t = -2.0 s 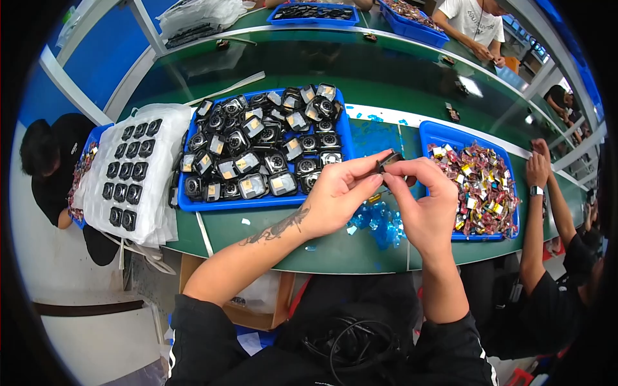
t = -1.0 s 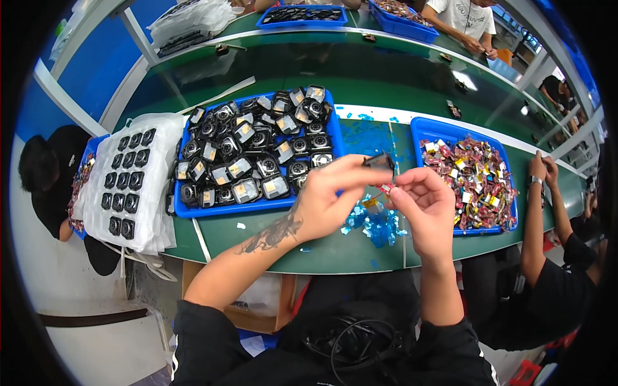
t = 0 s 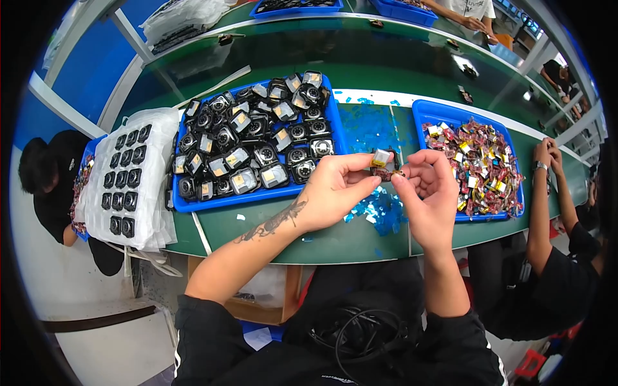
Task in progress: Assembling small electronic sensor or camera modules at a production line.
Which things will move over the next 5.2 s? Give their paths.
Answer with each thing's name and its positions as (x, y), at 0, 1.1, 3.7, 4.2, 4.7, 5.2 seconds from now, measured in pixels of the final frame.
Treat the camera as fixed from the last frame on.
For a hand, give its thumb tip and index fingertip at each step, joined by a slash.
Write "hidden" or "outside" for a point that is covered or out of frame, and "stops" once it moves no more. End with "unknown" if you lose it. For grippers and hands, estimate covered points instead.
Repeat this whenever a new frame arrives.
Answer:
black camera module housing: (385, 162) (368, 158) (417, 85) stops
red circuit board with wired battery: (383, 162) (367, 158) (411, 79) stops
black camera module housing: (282, 140) (282, 140) (360, 150) (358, 155) (365, 156) (369, 163)
red circuit board with wired battery: hidden hidden (463, 161) (384, 176) (387, 183) (390, 192)
left hand: (378, 184)/(389, 159) (369, 170)/(368, 136) (373, 173)/(382, 157) (382, 178)/(381, 171) (381, 184)/(382, 176) (383, 193)/(385, 184)
right hand: (394, 177)/(410, 159) (382, 168)/(392, 141) (466, 161)/(472, 160) (389, 166)/(399, 163) (394, 170)/(400, 166) (403, 178)/(402, 164)

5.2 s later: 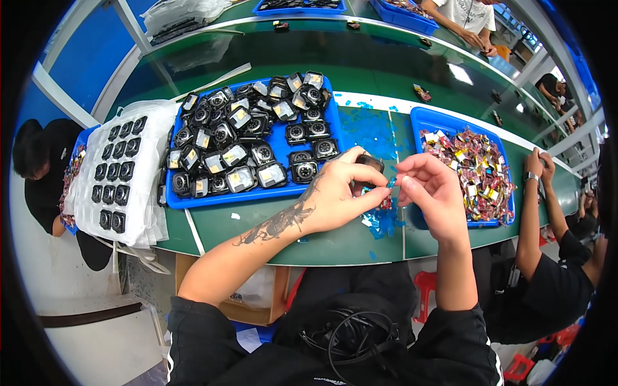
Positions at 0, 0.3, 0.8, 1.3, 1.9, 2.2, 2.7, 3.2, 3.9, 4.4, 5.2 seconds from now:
black camera module housing: (369, 166) (372, 169) (365, 164) (374, 177) (382, 158) (384, 158) (385, 159) (391, 166) (383, 155) (384, 161) (377, 162)
red circuit board with wired battery: (387, 196) (387, 201) (385, 190) (393, 198) (377, 183) (378, 182) (376, 187) (381, 198) (368, 184) (400, 185) (410, 197)
left hand: (381, 196)/(383, 188) (382, 199)/(384, 192) (382, 188)/(382, 186) (382, 184)/(394, 180) (372, 177)/(382, 145) (374, 179)/(385, 147) (373, 178)/(385, 146) (377, 184)/(390, 153) (368, 155)/(376, 135) (362, 174)/(381, 173) (377, 174)/(382, 164)
right hand: (402, 183)/(400, 169) (398, 186)/(402, 182) (412, 183)/(411, 173) (407, 188)/(411, 182) (382, 173)/(385, 165) (383, 173)/(385, 165) (383, 171)/(385, 163) (387, 178)/(398, 180) (357, 199)/(369, 182) (394, 183)/(404, 180) (395, 188)/(402, 183)

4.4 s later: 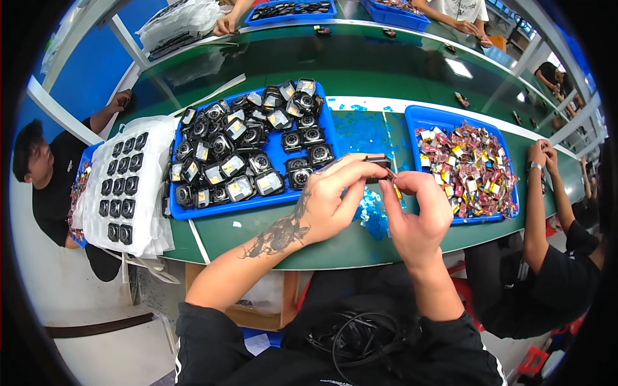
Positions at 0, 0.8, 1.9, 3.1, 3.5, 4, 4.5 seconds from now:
black camera module housing: (378, 164) (371, 165) (379, 166) (388, 176) (388, 182) (380, 166) (386, 169)
red circuit board with wired battery: (395, 186) (406, 197) (378, 189) (379, 200) (378, 202) (373, 197) (388, 195)
left hand: (356, 178)/(375, 176) (371, 178)/(376, 167) (369, 182)/(374, 140) (372, 191)/(381, 159) (372, 193)/(382, 161) (371, 176)/(370, 145) (373, 196)/(391, 174)
right hand: (389, 185)/(398, 181) (390, 190)/(397, 184) (384, 178)/(385, 171) (387, 179)/(401, 163) (382, 181)/(393, 161) (373, 215)/(392, 190) (394, 196)/(401, 179)

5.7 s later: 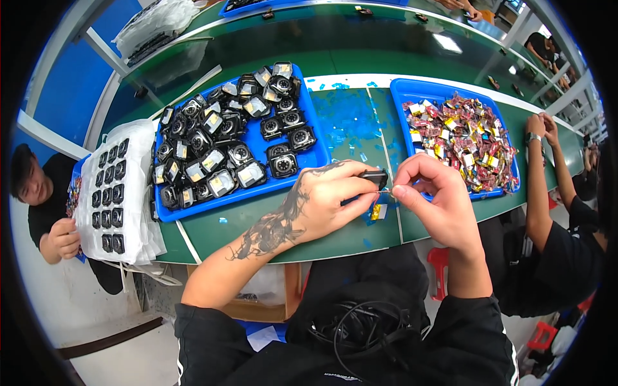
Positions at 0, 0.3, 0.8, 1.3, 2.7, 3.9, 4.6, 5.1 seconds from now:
black camera module housing: (374, 179) (375, 183) (376, 160) (375, 161) (346, 58) (378, 53) stops
red circuit board with wired battery: (381, 201) (384, 198) (377, 183) (376, 181) (342, 57) (377, 53) stops
black camera module housing: (283, 165) (283, 165) (283, 165) (283, 165) (283, 165) (330, 137) (337, 131) (346, 148)
red circuit board with wired battery: hidden hidden hidden hidden hidden (435, 121) (403, 177) (374, 177)
left hand: (368, 198)/(372, 187) (371, 201)/(373, 199) (365, 184)/(378, 158) (367, 183)/(378, 161) (291, 173)/(283, 148) (318, 126)/(331, 130) (366, 184)/(372, 146) (373, 186)/(373, 175)
right hand: (398, 191)/(400, 185) (397, 197)/(397, 180) (383, 180)/(396, 161) (382, 178)/(396, 171) (348, 63)/(355, 50) (436, 125)/(433, 115) (416, 179)/(414, 152) (378, 175)/(384, 166)

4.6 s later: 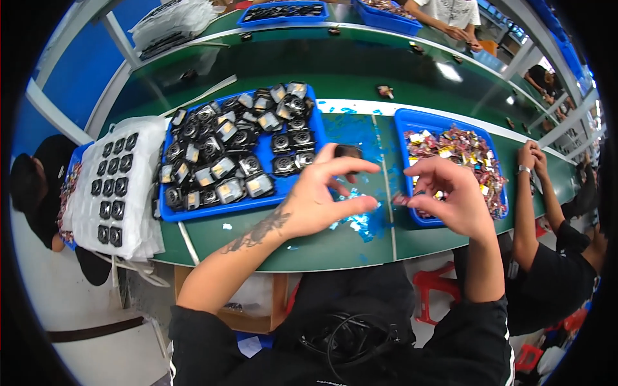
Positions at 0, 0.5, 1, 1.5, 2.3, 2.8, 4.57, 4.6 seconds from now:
black camera module housing: (348, 154) (354, 170) (355, 174) (349, 170) (347, 157) (360, 164) (368, 166) (370, 168)
red circuit board with wired battery: (401, 200) (373, 198) (376, 197) (373, 186) (392, 190) (357, 198) (373, 194) (373, 194)
left hand: (367, 204)/(375, 170) (373, 206)/(373, 196) (372, 207)/(371, 197) (368, 200)/(367, 192) (357, 180)/(370, 163) (357, 175)/(364, 155) (350, 191)/(378, 170) (351, 192)/(380, 172)
right hand: (412, 202)/(412, 178) (380, 196)/(385, 189) (384, 183)/(389, 180) (379, 187)/(390, 187) (400, 181)/(410, 174) (369, 181)/(371, 176) (381, 192)/(382, 183) (381, 192)/(382, 184)

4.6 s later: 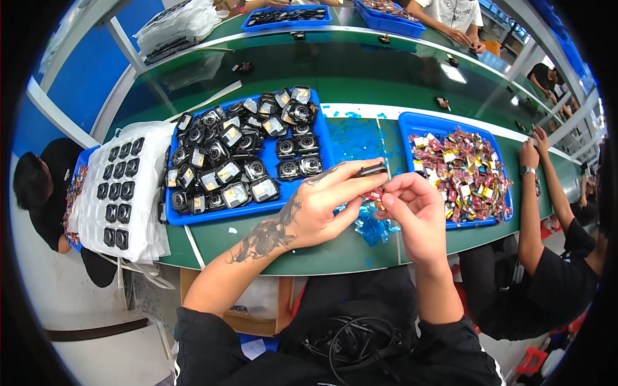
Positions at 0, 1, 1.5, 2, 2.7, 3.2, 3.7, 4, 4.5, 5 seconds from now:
black camera module housing: (373, 171) (376, 179) (376, 181) (379, 186) (372, 101) (381, 96) (398, 88) stops
red circuit board with wired battery: (377, 197) (377, 204) (376, 203) (377, 203) (370, 102) (380, 95) (397, 82) stops
black camera module housing: hidden hidden hidden hidden hidden (288, 157) (342, 172) (333, 165) (337, 178) (340, 173)
red circuit board with wired battery: hidden hidden hidden hidden hidden hidden hidden (429, 146) (430, 152) (432, 161)
left hand: (355, 195)/(383, 175) (370, 200)/(381, 178) (371, 201)/(383, 177) (374, 201)/(385, 175) (273, 183)/(258, 162) (303, 165)/(302, 152) (338, 163)/(351, 162) (338, 157)/(339, 141) (356, 179)/(363, 167) (363, 184)/(364, 167)
right hand: (385, 195)/(386, 187) (382, 197)/(399, 180) (381, 196)/(399, 193) (377, 197)/(394, 176) (376, 104)/(381, 92) (367, 86)/(370, 84) (372, 164)/(370, 166) (433, 151)/(438, 145) (434, 153)/(440, 150) (435, 152)/(432, 147)

